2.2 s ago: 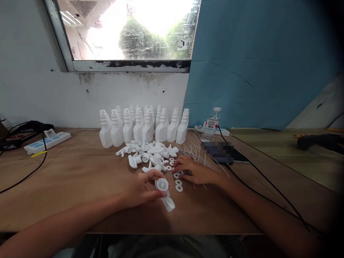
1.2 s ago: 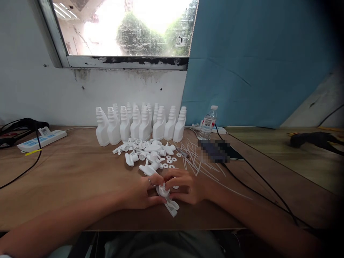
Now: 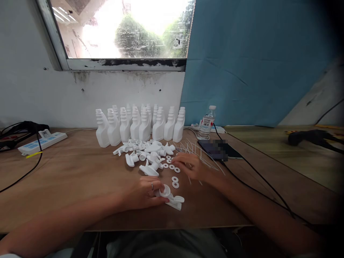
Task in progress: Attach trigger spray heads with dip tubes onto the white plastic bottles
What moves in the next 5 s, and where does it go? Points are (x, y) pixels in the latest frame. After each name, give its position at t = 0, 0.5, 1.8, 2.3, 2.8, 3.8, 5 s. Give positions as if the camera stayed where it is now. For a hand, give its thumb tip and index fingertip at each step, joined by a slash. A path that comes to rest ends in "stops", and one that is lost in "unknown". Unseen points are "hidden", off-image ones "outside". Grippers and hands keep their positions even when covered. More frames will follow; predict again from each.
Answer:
white trigger spray head: (171, 199) (173, 199) (173, 196) (172, 195) (172, 194) (162, 192) (259, 76)
thin translucent dip tube: hidden hidden (188, 146) (193, 151) (193, 159) hidden (178, 107)
white plastic bottle: (102, 132) (102, 132) (102, 132) (102, 132) (102, 132) (102, 132) (138, 130)
left hand: (167, 200)/(161, 194) (169, 200)/(168, 190) (171, 202)/(171, 188) (171, 201)/(171, 188) (171, 199)/(168, 188) (156, 168)/(156, 158) (132, 144)/(128, 141)
right hand: (177, 164)/(173, 164) (190, 153)/(198, 158) (174, 170)/(170, 175) (168, 181)/(170, 186) (166, 180)/(168, 186) (171, 184)/(163, 178) (219, 97)/(229, 76)

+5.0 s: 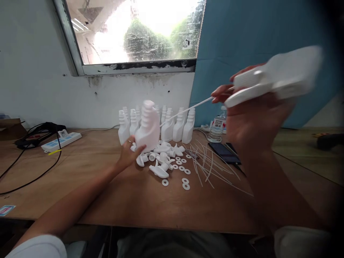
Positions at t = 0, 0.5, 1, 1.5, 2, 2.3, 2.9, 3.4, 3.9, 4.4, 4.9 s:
white trigger spray head: (279, 75) (329, 62) (262, 84) (203, 103) (178, 131) (179, 129) (178, 134) stops
thin translucent dip tube: (191, 108) (223, 101) hidden hidden hidden hidden hidden hidden hidden hidden hidden
white plastic bottle: (148, 130) (155, 142) (157, 143) (176, 161) (177, 181) (173, 179) (171, 181) (171, 183) (172, 183) (170, 185) hidden
left hand: (142, 144)/(138, 141) (147, 152)/(146, 145) (148, 154)/(147, 146) (165, 176)/(164, 164) (156, 161)/(159, 141) (175, 125)/(173, 120) (171, 129)/(168, 128) (171, 129)/(167, 130) (171, 130)/(166, 133) stops
right hand: (235, 98)/(246, 76) (298, 80)/(304, 66) unknown

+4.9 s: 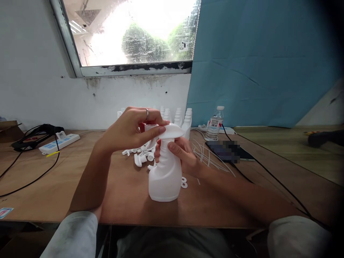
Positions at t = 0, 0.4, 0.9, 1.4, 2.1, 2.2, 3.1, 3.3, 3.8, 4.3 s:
white trigger spray head: (171, 132) (171, 132) hidden (183, 128) (68, 113) (60, 114) (65, 113) stops
white plastic bottle: hidden hidden (175, 174) (172, 173) (77, 137) (74, 137) (78, 138) stops
white ring washer: (185, 179) (185, 179) (185, 179) (185, 179) (185, 179) (185, 179) (185, 179) (185, 179) (182, 174) (172, 164)
white ring washer: (185, 184) (185, 184) (185, 184) (185, 184) (185, 184) (185, 184) (185, 184) (185, 184) (180, 180) (173, 176)
left hand: (168, 130)/(161, 133) (165, 130)/(164, 127) (140, 175)/(136, 171) (155, 181)/(160, 165) (82, 139)/(75, 141) (80, 141)/(73, 143) (114, 134)/(109, 133) (142, 155)/(140, 151) (164, 173)/(162, 164) (162, 171)/(159, 170)
right hand: (169, 144)/(161, 145) (161, 148)/(159, 149) (159, 153)/(157, 151) (161, 156)/(149, 138) (222, 103)/(213, 91) (232, 97)/(224, 89) (197, 129)/(191, 131) (184, 167)/(181, 169) (180, 182)/(179, 179) (171, 169)/(175, 168)

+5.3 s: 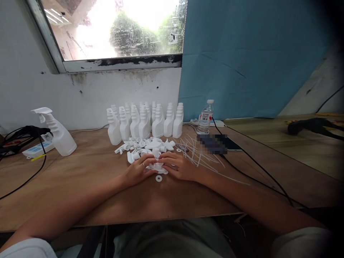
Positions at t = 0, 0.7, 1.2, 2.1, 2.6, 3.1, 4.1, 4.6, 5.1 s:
thin translucent dip tube: hidden hidden hidden hidden hidden (188, 124) (165, 137) (158, 137) (155, 141)
left hand: (156, 171)/(157, 163) (157, 172)/(160, 165) (157, 172)/(160, 166) (156, 172)/(157, 165) (157, 171)/(159, 159) (156, 172)/(160, 157) (157, 173)/(160, 158) (157, 172)/(159, 161) (120, 135)/(113, 130)
right hand: (165, 166)/(158, 164) (162, 170)/(159, 166) (162, 168)/(159, 168) (169, 153)/(167, 152) (185, 154)/(191, 156) (174, 146)/(176, 145) (158, 157)/(161, 161) (156, 159)/(160, 164) (156, 173)/(156, 166)

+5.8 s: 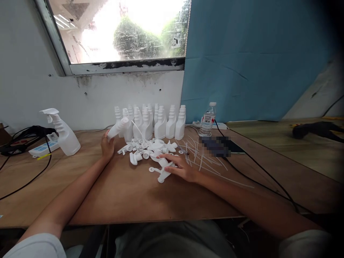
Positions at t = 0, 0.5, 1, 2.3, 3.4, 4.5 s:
white trigger spray head: (164, 170) (170, 165) (197, 137) (193, 108) (170, 124) (169, 126)
thin translucent dip tube: (142, 136) (143, 133) (158, 139) hidden hidden hidden
white plastic bottle: (118, 128) (118, 129) (118, 127) (167, 155) (163, 167) (163, 170)
left hand: (113, 138)/(110, 130) (112, 135)/(109, 128) (109, 134)/(107, 125) (158, 171)/(152, 160) (167, 123)/(164, 123) (166, 124)/(163, 127)
right hand: (165, 167)/(159, 158) (171, 159)/(162, 148) (196, 131)/(184, 136) (191, 117)/(183, 120) (167, 138)/(163, 132) (162, 137)/(161, 136)

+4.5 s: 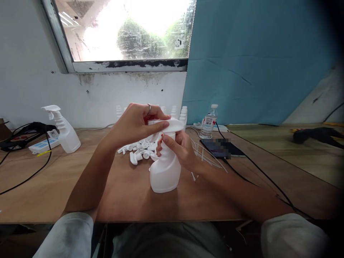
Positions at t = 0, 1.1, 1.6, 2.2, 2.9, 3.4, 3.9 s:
white trigger spray head: (172, 126) (177, 87) (68, 109) stops
white plastic bottle: (165, 170) (155, 132) (80, 135) stops
left hand: (169, 124)/(165, 127) (149, 142)/(146, 126) (91, 136)/(79, 134) (93, 130)/(82, 123) (129, 147)/(129, 144) (139, 155)/(139, 152) (139, 160)/(141, 154)
right hand: (164, 137)/(163, 136) (178, 123)/(178, 113) (179, 149)/(178, 148) (175, 160)/(172, 160) (175, 168)/(171, 171) (170, 172)/(168, 171) (168, 173)/(168, 171)

